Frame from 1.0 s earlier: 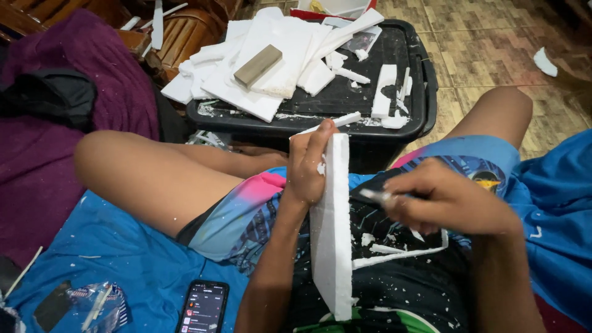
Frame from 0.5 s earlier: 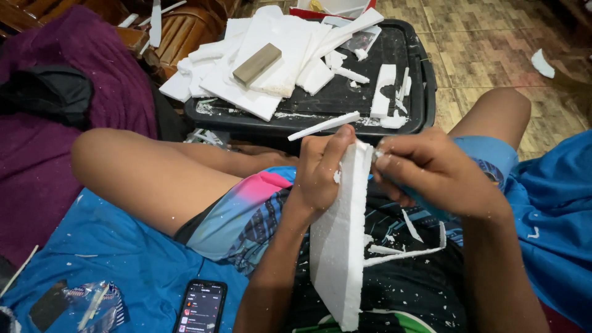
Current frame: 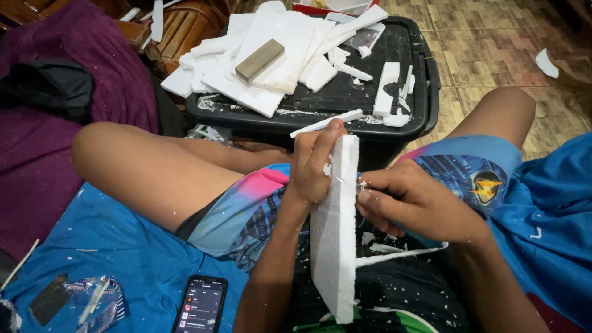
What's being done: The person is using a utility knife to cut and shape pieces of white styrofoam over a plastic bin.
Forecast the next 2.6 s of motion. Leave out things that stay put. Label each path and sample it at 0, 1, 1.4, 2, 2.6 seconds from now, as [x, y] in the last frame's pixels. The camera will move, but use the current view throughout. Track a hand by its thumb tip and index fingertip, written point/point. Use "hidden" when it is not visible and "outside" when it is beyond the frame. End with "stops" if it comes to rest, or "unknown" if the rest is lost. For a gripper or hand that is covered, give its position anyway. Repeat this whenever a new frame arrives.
blue utility knife: [372, 190] [372, 187] [367, 214] [400, 176] [371, 213]
right hand: [357, 196]/[373, 220] [356, 189]/[368, 208] [355, 214]/[388, 239] [383, 168]/[397, 199] [356, 217]/[373, 239]

